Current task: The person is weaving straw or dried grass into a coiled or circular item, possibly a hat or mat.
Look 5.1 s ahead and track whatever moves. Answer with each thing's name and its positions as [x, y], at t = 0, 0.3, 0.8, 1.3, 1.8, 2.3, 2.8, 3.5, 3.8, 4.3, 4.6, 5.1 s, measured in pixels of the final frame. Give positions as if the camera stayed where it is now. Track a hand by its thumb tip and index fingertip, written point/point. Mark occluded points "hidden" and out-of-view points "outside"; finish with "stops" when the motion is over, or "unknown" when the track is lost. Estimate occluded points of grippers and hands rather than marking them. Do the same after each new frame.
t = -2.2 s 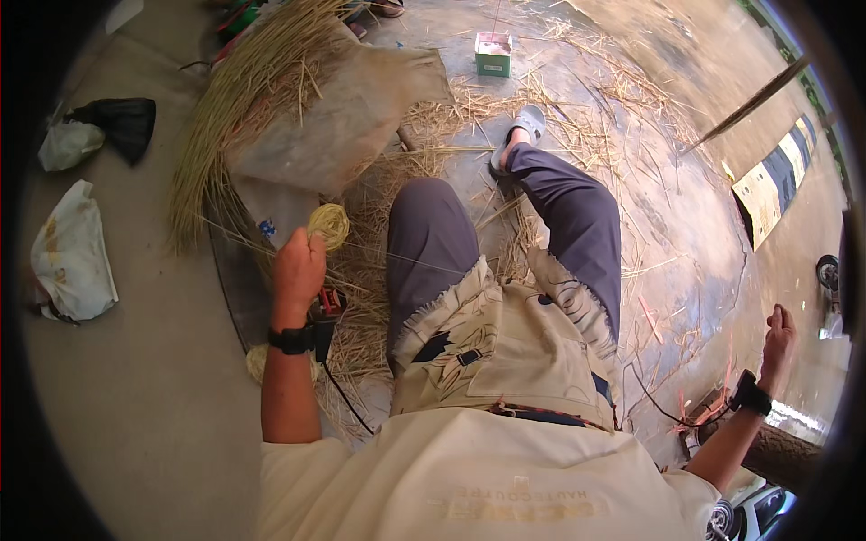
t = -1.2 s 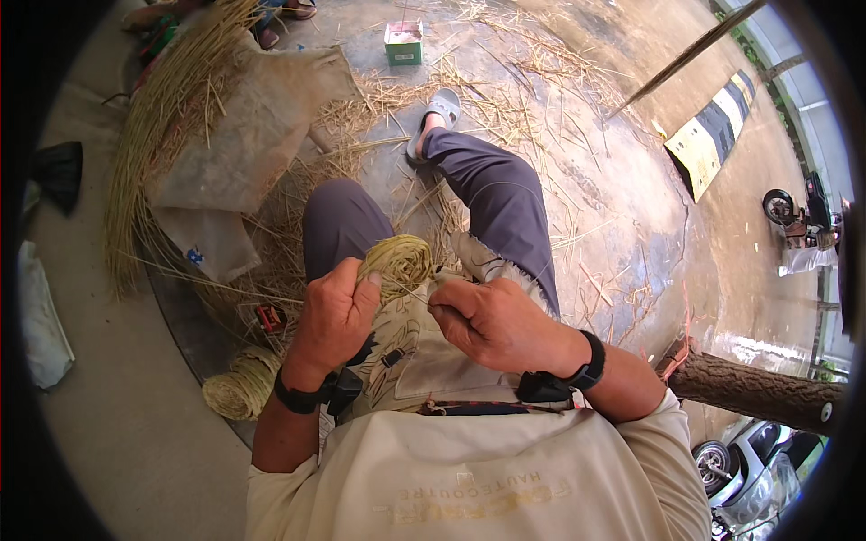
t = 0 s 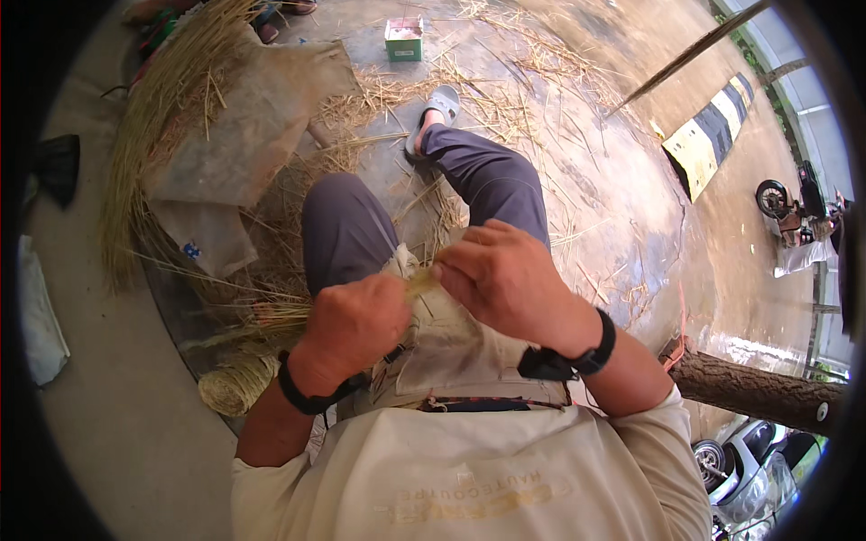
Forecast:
small coiled straw disc: [419, 283] [437, 304] [305, 254] [251, 290] [397, 338] [422, 344] [417, 338] [420, 331] [422, 327] [338, 269] [270, 257] [380, 275]
long metal needle with thread: [425, 302] [467, 284] [557, 244] [478, 289] [433, 314] [429, 319] [424, 324] [389, 409] [412, 337] [612, 216] [551, 239] [395, 298]
left hand: [403, 303]/[390, 302] [415, 321]/[406, 313] [283, 279]/[273, 281] [236, 305]/[227, 310] [375, 345]/[359, 339] [413, 341]/[399, 332] [402, 347]/[394, 337] [418, 350]/[413, 342] [406, 327]/[400, 326] [321, 268]/[312, 278] [257, 262]/[248, 278] [357, 282]/[346, 291]
right hand: [438, 278]/[452, 275] [408, 255]/[415, 255] [586, 241]/[579, 231] [683, 216]/[680, 214] [452, 325]/[451, 313] [430, 284]/[432, 298] [447, 352]/[457, 338] [424, 340]/[401, 346] [427, 409]/[408, 403] [637, 232]/[628, 217] [705, 237]/[697, 226] [419, 312]/[416, 306]

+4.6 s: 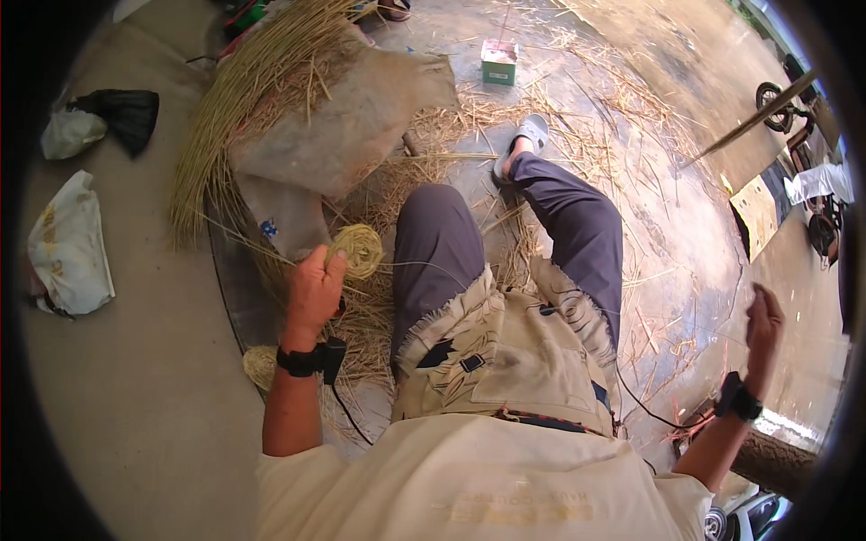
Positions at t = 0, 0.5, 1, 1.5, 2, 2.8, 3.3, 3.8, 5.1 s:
small coiled straw disc: [356, 252] [467, 288] [473, 281] [479, 286] [498, 326] [298, 283] [475, 354] [496, 357] [515, 341]
long metal needle with thread: [625, 280] [482, 312] [476, 302] [455, 276] [660, 262] [808, 249] [451, 290] [571, 244] hidden
left hand: [342, 254]/[329, 267] [445, 291]/[431, 297] [456, 297]/[440, 299] [457, 305]/[441, 307] [490, 342]/[475, 336] [285, 288]/[275, 292] [453, 354]/[432, 345] [484, 350]/[461, 343] [489, 341]/[482, 338]
right hand: [756, 295]/[750, 284] [503, 329]/[499, 323] [492, 323]/[498, 325] [497, 333]/[503, 332] [484, 287]/[487, 283] [810, 261]/[805, 248] [491, 320]/[471, 288] [551, 283]/[520, 313] [504, 406]/[482, 406]

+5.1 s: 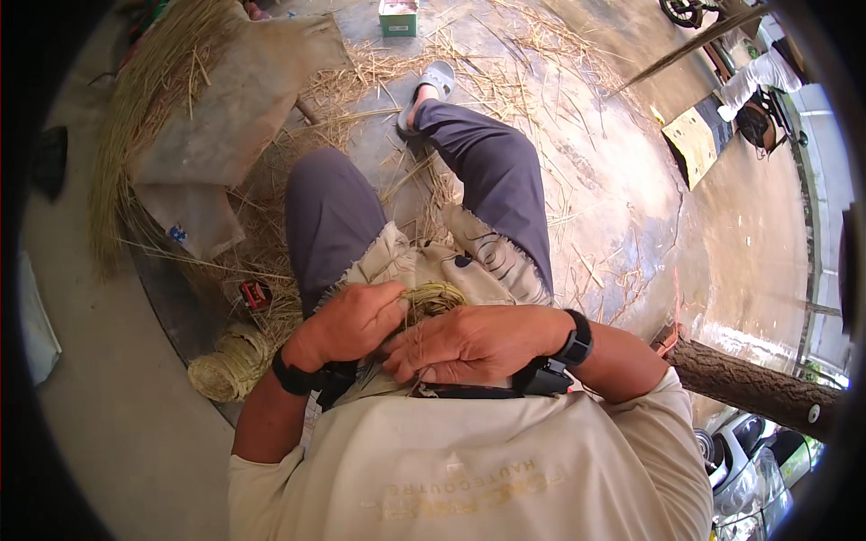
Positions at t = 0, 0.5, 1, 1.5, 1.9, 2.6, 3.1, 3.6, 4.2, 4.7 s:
small coiled straw disc: [433, 302] [378, 261] [299, 230] [372, 247] [374, 245] [393, 246] [427, 295] [302, 261] [352, 279] [382, 248]
long metal needle with thread: hidden [597, 199] [509, 233] [391, 280] [392, 287] [355, 242] hidden hidden [410, 222] [399, 283]
left hand: [402, 307]/[397, 304] [358, 263]/[346, 272] [282, 243]/[272, 257] [352, 265]/[338, 273] [359, 271]/[341, 276] [372, 277]/[354, 279] [407, 305]/[390, 305] [287, 285]/[271, 286] [319, 309]/[304, 311] [356, 268]/[339, 270]
right hand: [423, 380]/[401, 382] [622, 199]/[605, 191] [656, 225]/[645, 211] [426, 301]/[417, 293] [425, 309]/[421, 301] [403, 297]/[412, 298] [380, 248]/[400, 243] [652, 144]/[607, 129] [436, 256]/[422, 248] [436, 316]/[419, 307]

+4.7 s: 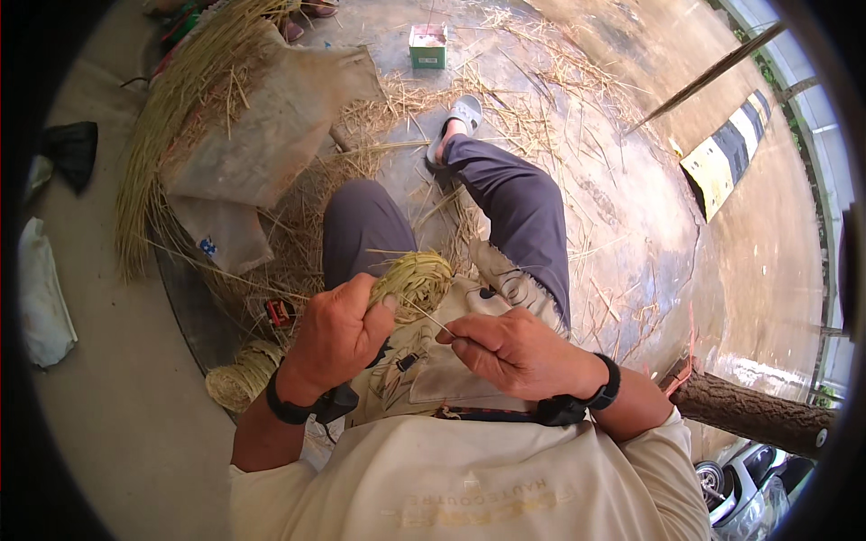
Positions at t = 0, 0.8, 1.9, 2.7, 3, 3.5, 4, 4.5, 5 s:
small coiled straw disc: [414, 283] [421, 269] [368, 250] [245, 223] [243, 228] [358, 238] [414, 244] [434, 256] [441, 260]
long metal needle with thread: [429, 316] [417, 290] [542, 322] [686, 300] [639, 296] [584, 307] [365, 232] [394, 256] [400, 260]
left hand: [390, 300]/[373, 301] [406, 296]/[389, 296] [345, 264]/[338, 269] [229, 236]/[229, 237] [227, 244]/[226, 245] [331, 255]/[324, 251] [391, 267]/[382, 261] [407, 284]/[397, 268] [415, 286]/[404, 272]
right hand: [462, 348]/[447, 339] [458, 328]/[458, 327] [552, 330]/[548, 323] [691, 305]/[684, 306] [654, 292]/[643, 295] [604, 315]/[584, 313] [559, 336]/[550, 335] [500, 312]/[490, 322] [493, 311]/[484, 326]

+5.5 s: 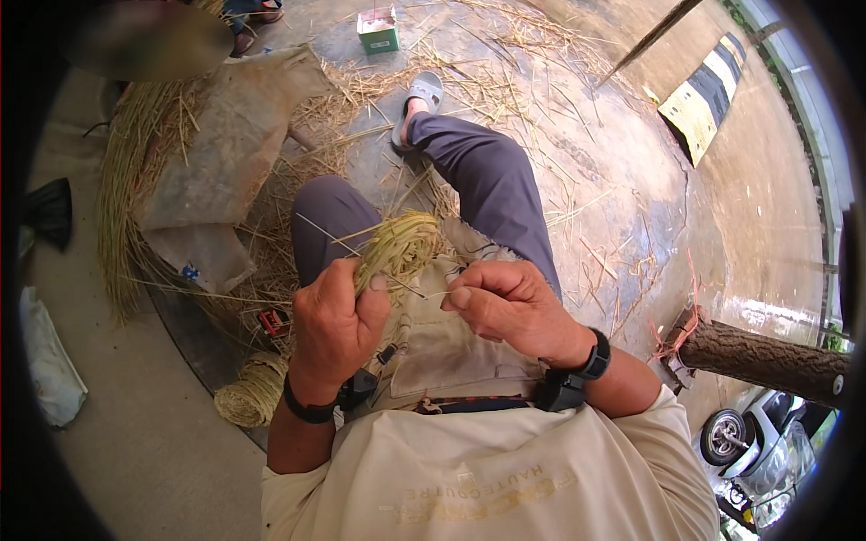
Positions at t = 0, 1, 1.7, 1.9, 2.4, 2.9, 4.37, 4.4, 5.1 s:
small coiled straw disc: [401, 248] [412, 246] [363, 231] [368, 237] [427, 284] [435, 297] [419, 339] [421, 340] [428, 329]
long metal needle with thread: [359, 254] [364, 247] [379, 257] [384, 260] [397, 267] [389, 231] [467, 199] [462, 189] [433, 290]
left hand: [378, 279]/[365, 266] [390, 279]/[373, 277] [351, 261]/[333, 260] [357, 268]/[338, 267] [413, 308]/[394, 302] [415, 319]/[402, 310] [397, 332]/[378, 331] [400, 333]/[381, 331] [404, 332]/[403, 320]
right hand: [458, 299]/[448, 315] [434, 305]/[432, 288] [588, 236]/[593, 241] [582, 241]/[585, 234] [418, 250]/[413, 236] [397, 236]/[402, 239] [455, 236]/[435, 272] [453, 225]/[431, 267] [448, 331]/[460, 325]

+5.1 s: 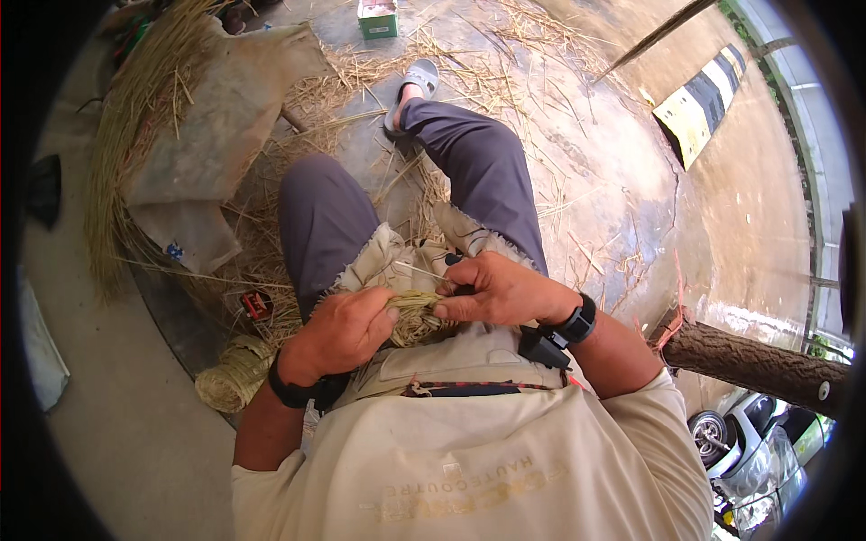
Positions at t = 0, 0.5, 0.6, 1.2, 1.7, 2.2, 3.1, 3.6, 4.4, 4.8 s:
small coiled straw disc: [417, 311] [416, 294] [421, 298] [357, 247] [293, 225] [372, 241] [387, 231] [417, 278] [304, 279] [366, 306]
long metal needle with thread: [424, 272] [499, 235] [515, 228] [598, 188] [687, 197] [383, 264] [374, 245] hidden hidden hidden
left hand: [393, 313]/[392, 301] [400, 316]/[397, 308] [394, 300]/[392, 296] [339, 250]/[328, 262] [275, 239]/[268, 248] [351, 256]/[333, 268] [370, 260]/[353, 266] [404, 295]/[384, 293] [287, 304]/[275, 314] [339, 310]/[317, 310]
right hand: [438, 313]/[450, 309] [395, 370]/[373, 367] [412, 379]/[394, 377] [622, 201]/[607, 187] [685, 223]/[674, 217] [418, 288]/[418, 284] [423, 293]/[428, 295] [401, 248]/[412, 243] [662, 138]/[643, 138] [516, 194]/[488, 172]

